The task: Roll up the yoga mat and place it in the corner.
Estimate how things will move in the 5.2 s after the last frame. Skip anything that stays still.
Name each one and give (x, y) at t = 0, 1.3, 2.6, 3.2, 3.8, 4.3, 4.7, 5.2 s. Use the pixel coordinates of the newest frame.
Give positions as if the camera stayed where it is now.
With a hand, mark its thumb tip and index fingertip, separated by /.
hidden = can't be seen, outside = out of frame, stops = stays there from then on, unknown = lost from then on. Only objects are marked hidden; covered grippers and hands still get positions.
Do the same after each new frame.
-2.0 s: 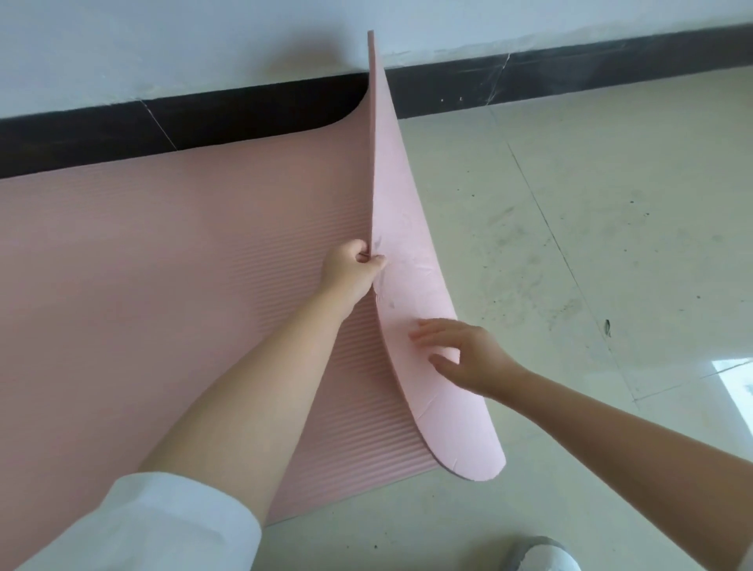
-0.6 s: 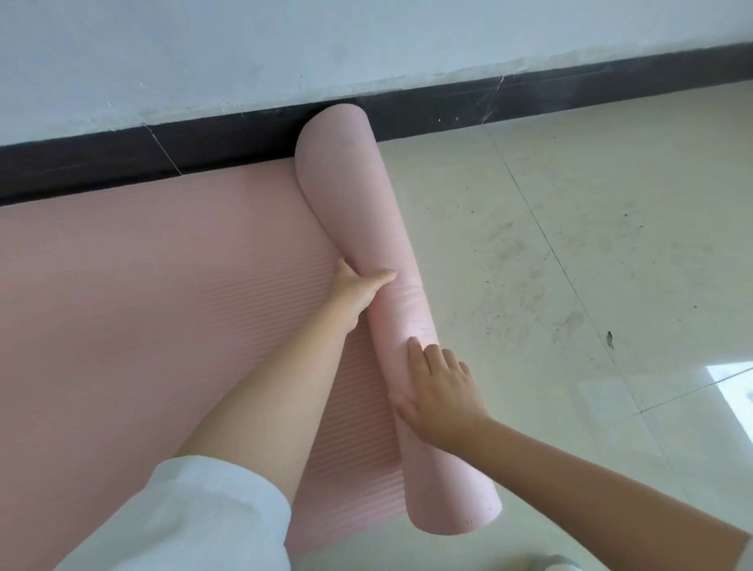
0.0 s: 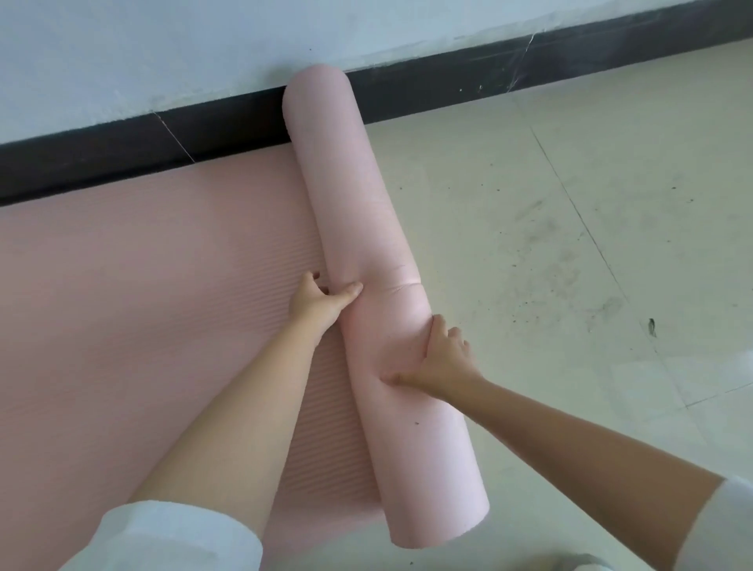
pink yoga mat: (318, 312) (287, 340) (395, 309) (380, 312) (301, 341) (141, 402) (147, 395) (287, 373)
left hand: (358, 284)/(318, 275) (256, 353)/(271, 343) (293, 356)/(301, 354) (255, 344)/(265, 335) (166, 327)/(182, 329) (56, 364)/(80, 380) (93, 413)/(87, 392) (199, 388)/(206, 366)
right hand: (380, 376)/(428, 322) (329, 366)/(353, 351) (401, 342)/(413, 314) (372, 336)/(438, 294) (307, 302)/(358, 266) (112, 340)/(132, 338) (131, 353)/(207, 344) (297, 331)/(324, 313)

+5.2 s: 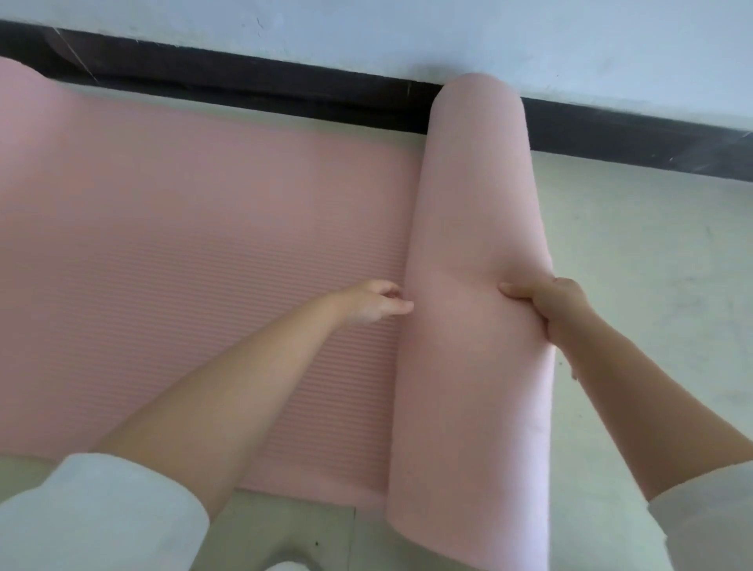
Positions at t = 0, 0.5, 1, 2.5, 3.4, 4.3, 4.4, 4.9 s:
pink yoga mat: (471, 324) (613, 343) (452, 318) (399, 301) (430, 279) hidden hidden hidden
left hand: (405, 304)/(396, 292) (418, 292)/(404, 295) (378, 264)/(382, 275) (333, 241)/(342, 266) (413, 242)/(373, 235) unknown
right hand: (499, 293)/(512, 290) (518, 277)/(549, 281) (501, 281)/(530, 272) (492, 240)/(514, 232) (464, 191)/(468, 215) unknown

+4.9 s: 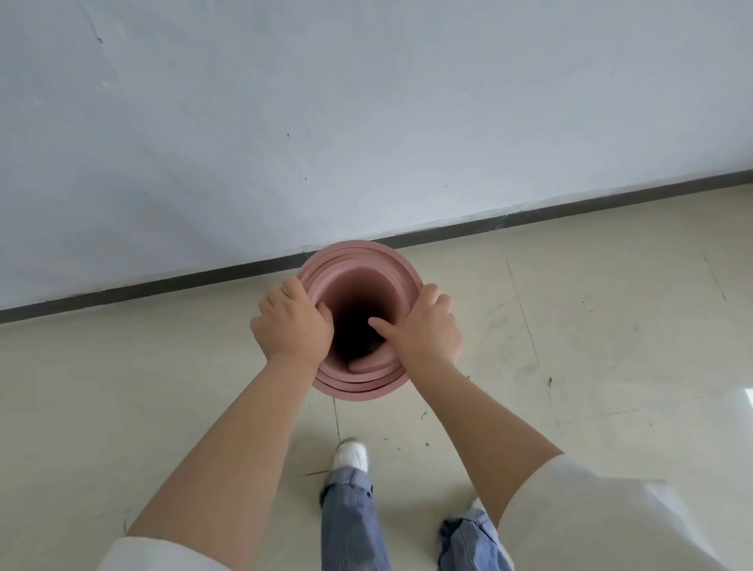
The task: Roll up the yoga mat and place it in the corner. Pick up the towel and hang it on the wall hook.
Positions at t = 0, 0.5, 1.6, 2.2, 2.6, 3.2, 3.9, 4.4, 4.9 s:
pink yoga mat: (359, 320) (397, 286) outside outside outside outside outside hidden hidden
left hand: (317, 302)/(287, 294) (353, 269)/(328, 253) outside outside outside outside outside outside outside
right hand: (375, 316)/(424, 296) (445, 302)/(466, 297) outside outside outside outside outside outside outside

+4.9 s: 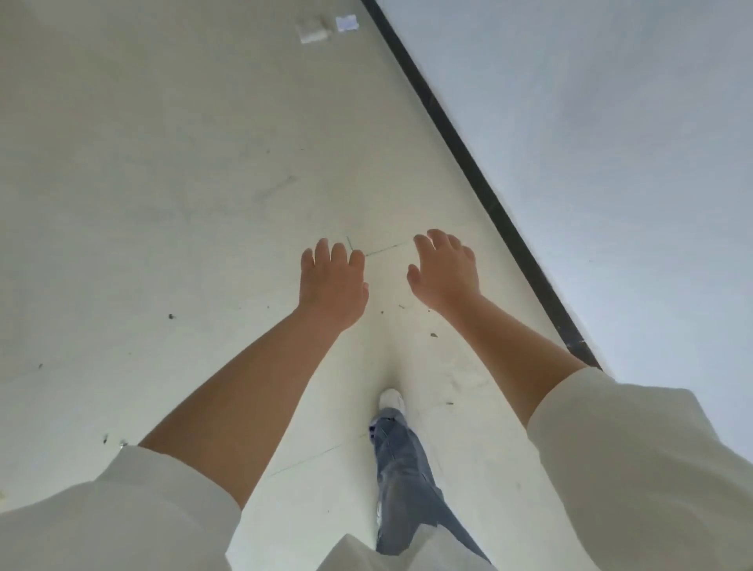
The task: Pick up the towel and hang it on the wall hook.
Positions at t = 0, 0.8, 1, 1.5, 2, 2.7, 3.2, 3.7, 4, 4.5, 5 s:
beige towel: (312, 31) (312, 31) (312, 31) (312, 31) (312, 31) (312, 31) (312, 30) (307, 3) outside outside outside
left hand: (363, 277)/(349, 247) (178, 3)/outside outside outside outside outside (299, 25)/(293, 27) outside outside outside outside
right hand: (413, 263)/(418, 240) outside outside outside outside outside (319, 30)/(322, 38) (314, 6)/(314, 13) outside outside outside

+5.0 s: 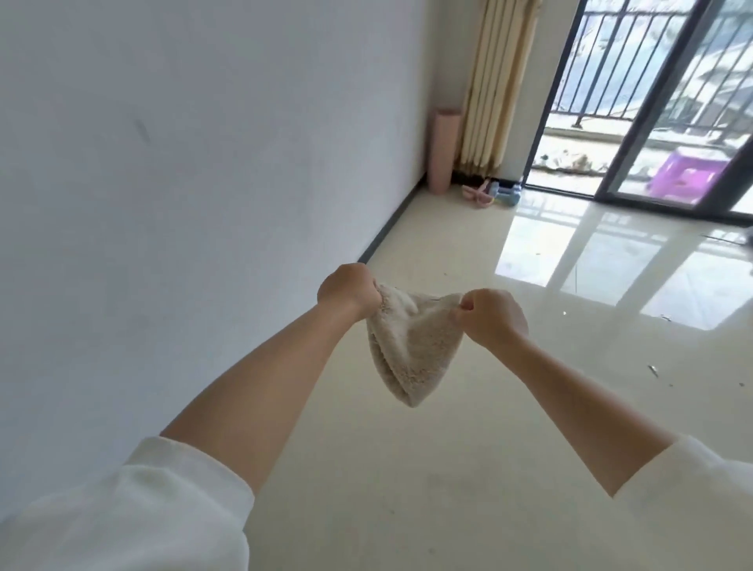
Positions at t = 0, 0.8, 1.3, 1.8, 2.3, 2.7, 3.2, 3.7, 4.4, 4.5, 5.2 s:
beige towel: (413, 339) (501, 133) (491, 92) (460, 87) (460, 72) (451, 57) (443, 53) (453, 50) (459, 52) (455, 43) (439, 18)
left hand: (364, 293)/(367, 304) (472, 100)/(474, 104) (466, 70)/(469, 77) (447, 66)/(451, 66) (451, 40)/(454, 41) (450, 23)/(449, 26) (441, 47)/(439, 47) (448, 47)/(444, 47) (455, 19)/(459, 17) (455, 10)/(459, 9) outside
right hand: (465, 310)/(467, 327) (539, 95)/(537, 106) (520, 56)/(520, 66) (486, 42)/(484, 49) (480, 46)/(477, 51) (454, 35)/(461, 34) (445, 16)/(448, 15) (462, 10)/(462, 11) (468, 32)/(463, 30) (462, 25)/(457, 19) outside

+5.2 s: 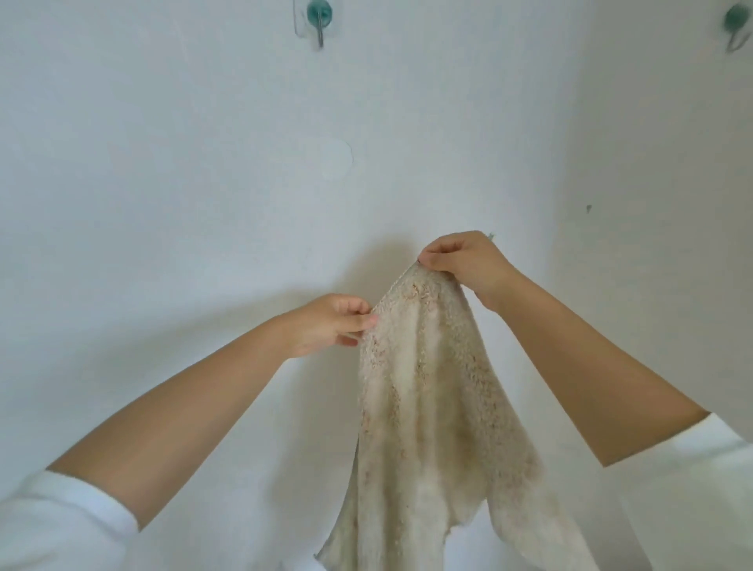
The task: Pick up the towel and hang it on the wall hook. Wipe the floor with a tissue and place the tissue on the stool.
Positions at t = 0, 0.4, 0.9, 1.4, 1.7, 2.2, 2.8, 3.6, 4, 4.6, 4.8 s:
beige towel: (424, 418) (362, 300) (340, 204) (358, 218) (328, 240) (334, 245) hidden hidden hidden hidden hidden
left hand: (377, 327)/(373, 331) (321, 177)/(324, 181) (279, 13)/(276, 12) (298, 39)/(305, 43) (291, 75)/(312, 78) (46, 370)/(52, 347) unknown
right hand: (416, 260)/(415, 266) (413, 159)/(409, 156) (385, 37)/(365, 30) (389, 64)/(382, 74) (366, 109)/(353, 104) (183, 339)/(180, 322) unknown

